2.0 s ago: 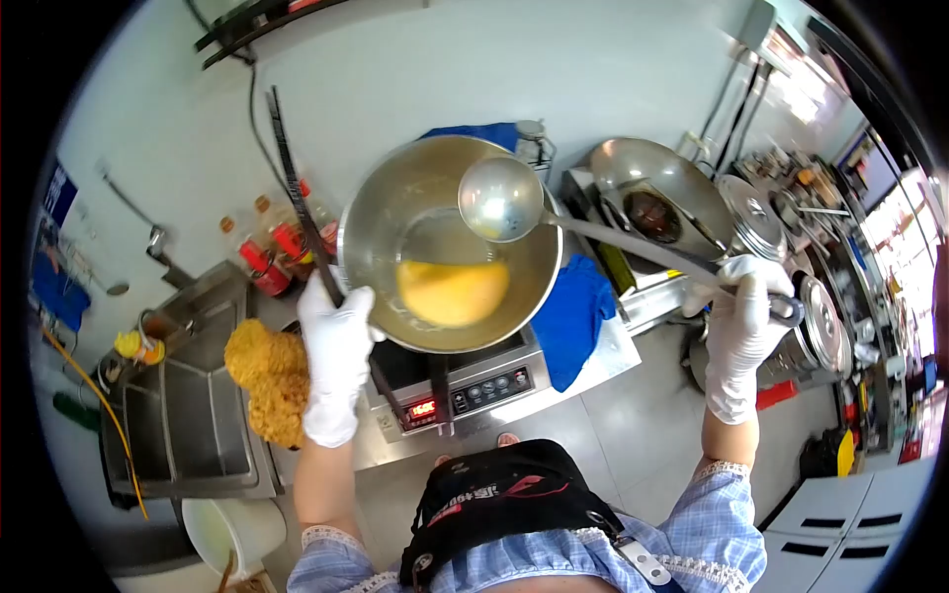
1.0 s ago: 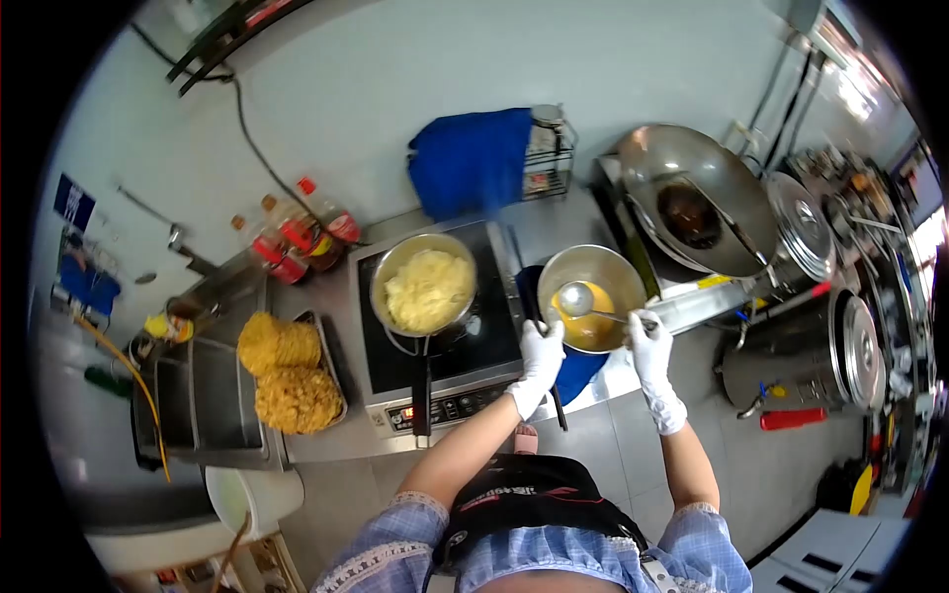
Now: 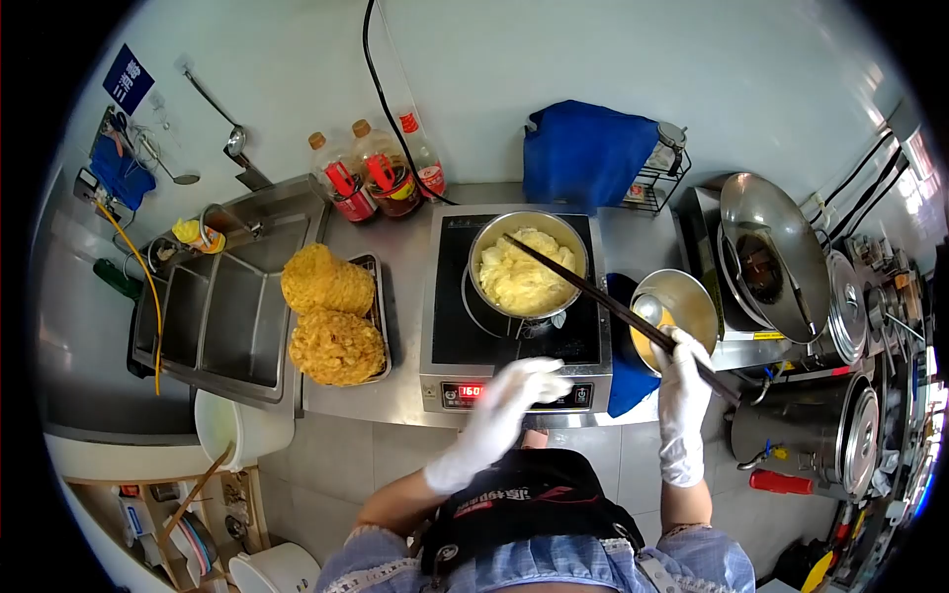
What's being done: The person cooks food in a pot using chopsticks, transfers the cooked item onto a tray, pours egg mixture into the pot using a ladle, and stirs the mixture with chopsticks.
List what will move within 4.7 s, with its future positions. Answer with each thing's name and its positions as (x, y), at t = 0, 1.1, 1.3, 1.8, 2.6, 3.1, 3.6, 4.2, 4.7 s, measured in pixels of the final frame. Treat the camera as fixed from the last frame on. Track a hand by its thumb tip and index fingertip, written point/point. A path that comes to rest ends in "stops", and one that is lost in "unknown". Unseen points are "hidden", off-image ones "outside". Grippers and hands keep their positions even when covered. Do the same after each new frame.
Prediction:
pair of long dark chopsticks: (623, 313) (613, 273) (613, 272) (619, 280) (619, 277) (621, 273) (612, 263) (611, 266) (580, 319)
left hand: (532, 375)/(555, 365) (386, 407)/(399, 403) (387, 406)/(399, 402) (382, 406)/(395, 401) (385, 400)/(400, 399) (388, 398)/(402, 396) (385, 393)/(399, 391) stops
right hand: (684, 345)/(677, 335) (664, 255)/(653, 263) (663, 256)/(652, 262) (681, 256)/(668, 265) (668, 248)/(656, 260) (667, 245)/(656, 256) (665, 243)/(651, 251) (668, 253)/(653, 259) (591, 361)/(591, 343)

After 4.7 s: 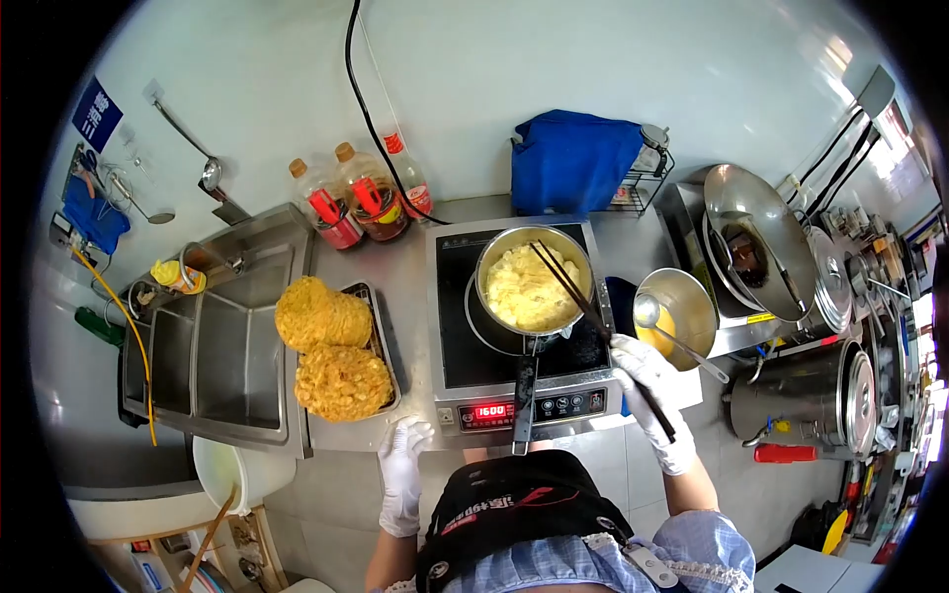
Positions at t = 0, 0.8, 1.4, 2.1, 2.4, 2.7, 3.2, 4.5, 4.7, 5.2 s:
pair of long dark chopsticks: (602, 332) (595, 341) (591, 360) (610, 295) (610, 273) (609, 252) (651, 250) (605, 345) (619, 297) (610, 272)
right hand: (616, 371)/(617, 354) (603, 378)/(604, 364) (590, 385)/(593, 369) (662, 277)/(651, 282) (657, 240)/(649, 246) (646, 205)/(641, 214) (717, 243)/(702, 241) (622, 378)/(623, 363) (685, 294)/(669, 292) (657, 246)/(648, 253)

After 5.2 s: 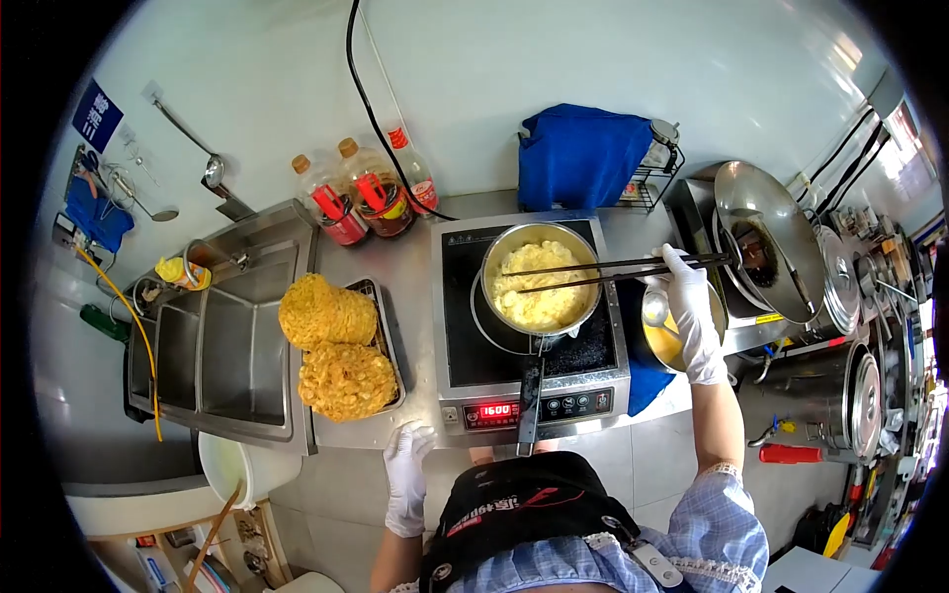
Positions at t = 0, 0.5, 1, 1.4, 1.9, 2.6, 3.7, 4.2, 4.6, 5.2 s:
pair of long dark chopsticks: (618, 271) (625, 255) (667, 263) (672, 247) (678, 247) (607, 317) (601, 341) (652, 323) (637, 382) (596, 411)
steel saucepan with black handle: (541, 280) (541, 280) (541, 280) (541, 280) (541, 280) (541, 280) (541, 280) (539, 281) (537, 287) (545, 300)
fluffy fried egg cake: (540, 285) (538, 285) (538, 284) (536, 284) (534, 284) (540, 287) (537, 288) (536, 287) (521, 293) (522, 308)
left hand: (406, 428)/(418, 424) (408, 433)/(420, 429) (420, 425)/(432, 421) (422, 424)/(434, 421) (423, 423)/(435, 419) (432, 426)/(446, 423) (494, 419)/(511, 419) (549, 393)/(554, 404) (558, 398)/(558, 409) (556, 408)/(554, 418)
right hand: (667, 246)/(658, 252) (662, 212)/(655, 219) (712, 214)/(705, 226) (705, 199)/(703, 205) (707, 211)/(700, 213) (619, 337)/(619, 320) (602, 369)/(605, 353) (700, 350)/(697, 340) (652, 431)/(667, 401) (579, 456)/(599, 423)

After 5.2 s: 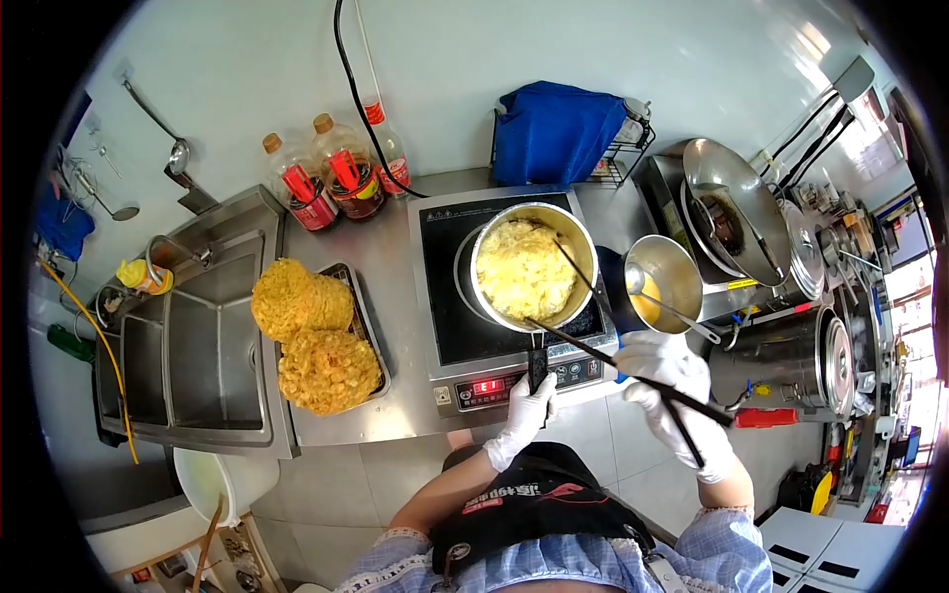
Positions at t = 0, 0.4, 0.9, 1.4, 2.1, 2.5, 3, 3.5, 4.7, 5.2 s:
pair of long dark chopsticks: (626, 356) (570, 357) (624, 329) (695, 292) (681, 282) (662, 288) (631, 263) (616, 261) stops
steel saucepan with black handle: (534, 268) (534, 265) (531, 262) (529, 258) (527, 248) stops
fluffy fried egg cake: (525, 270) (525, 262) (517, 264) (533, 264) (532, 254) (547, 253) (543, 257) (538, 257) (528, 251) (529, 252)
left hand: (553, 376)/(552, 387) (553, 373)/(552, 384) (553, 373)/(553, 384) (557, 368)/(559, 383) (515, 385)/(526, 384) (469, 412)/(476, 409) (479, 422)/(490, 419) (446, 413)/(460, 410) (441, 397)/(454, 398) (442, 397)/(455, 398)
right hand: (618, 402)/(627, 370) (571, 415)/(569, 396) (643, 338)/(639, 328) (736, 284)/(727, 277) (705, 294)/(704, 277) (679, 307)/(679, 289) (638, 269)/(636, 260) (633, 269)/(632, 259) stops

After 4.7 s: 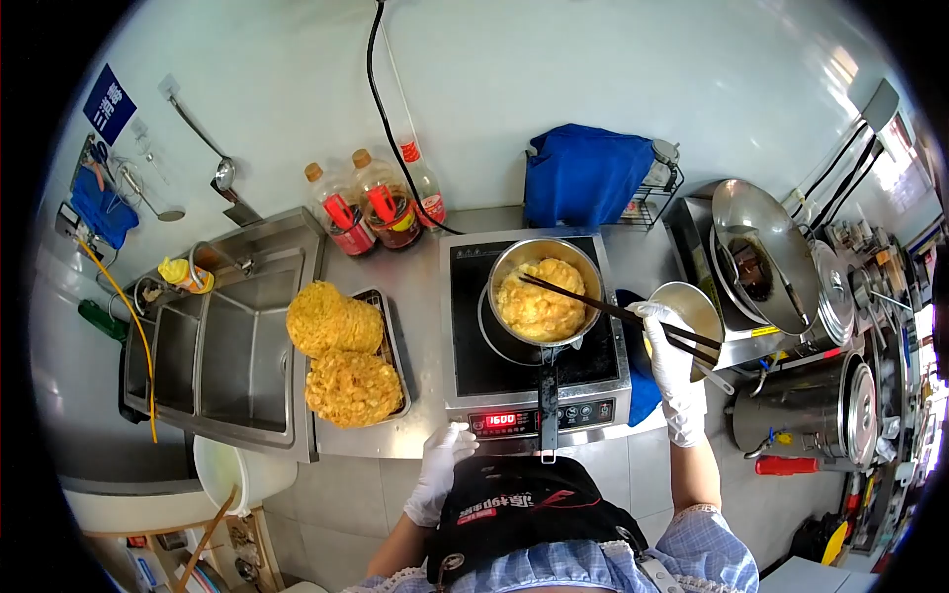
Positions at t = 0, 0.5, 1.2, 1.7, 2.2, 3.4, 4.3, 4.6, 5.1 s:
pair of long dark chopsticks: (620, 313) (618, 314) (633, 339) (605, 346) (642, 352) (632, 304) (637, 302) stops
right hand: (647, 316)/(639, 314) (642, 321)/(636, 315) (659, 368)/(657, 356) (612, 380)/(615, 365) (664, 387)/(665, 370) (686, 303)/(676, 300) (682, 298)/(669, 298) (698, 299)/(683, 298) (705, 284)/(693, 288)

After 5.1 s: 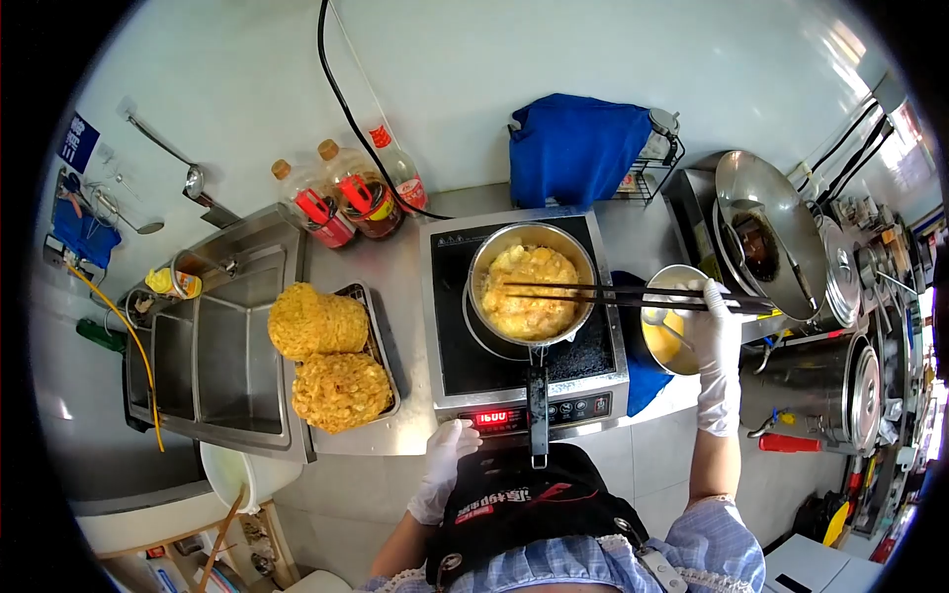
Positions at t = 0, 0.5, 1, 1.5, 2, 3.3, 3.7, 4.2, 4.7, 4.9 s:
pair of long dark chopsticks: (638, 296) (631, 291) (632, 288) (621, 286) (625, 284) (636, 269) (629, 269) (640, 257) (638, 230) (645, 225)
fluffy fried egg cake: (529, 291) (531, 286) (532, 285) (532, 286) (532, 285) (528, 284) (529, 286) (526, 284) (517, 283) (512, 282)
right hand: (711, 279)/(697, 283) (682, 260)/(671, 268) (682, 257)/(670, 265) (670, 254)/(661, 264) (670, 254)/(659, 265) (691, 223)/(683, 235) (661, 231)/(656, 241) (692, 204)/(682, 218) (661, 183)/(658, 192) (673, 167)/(673, 177)

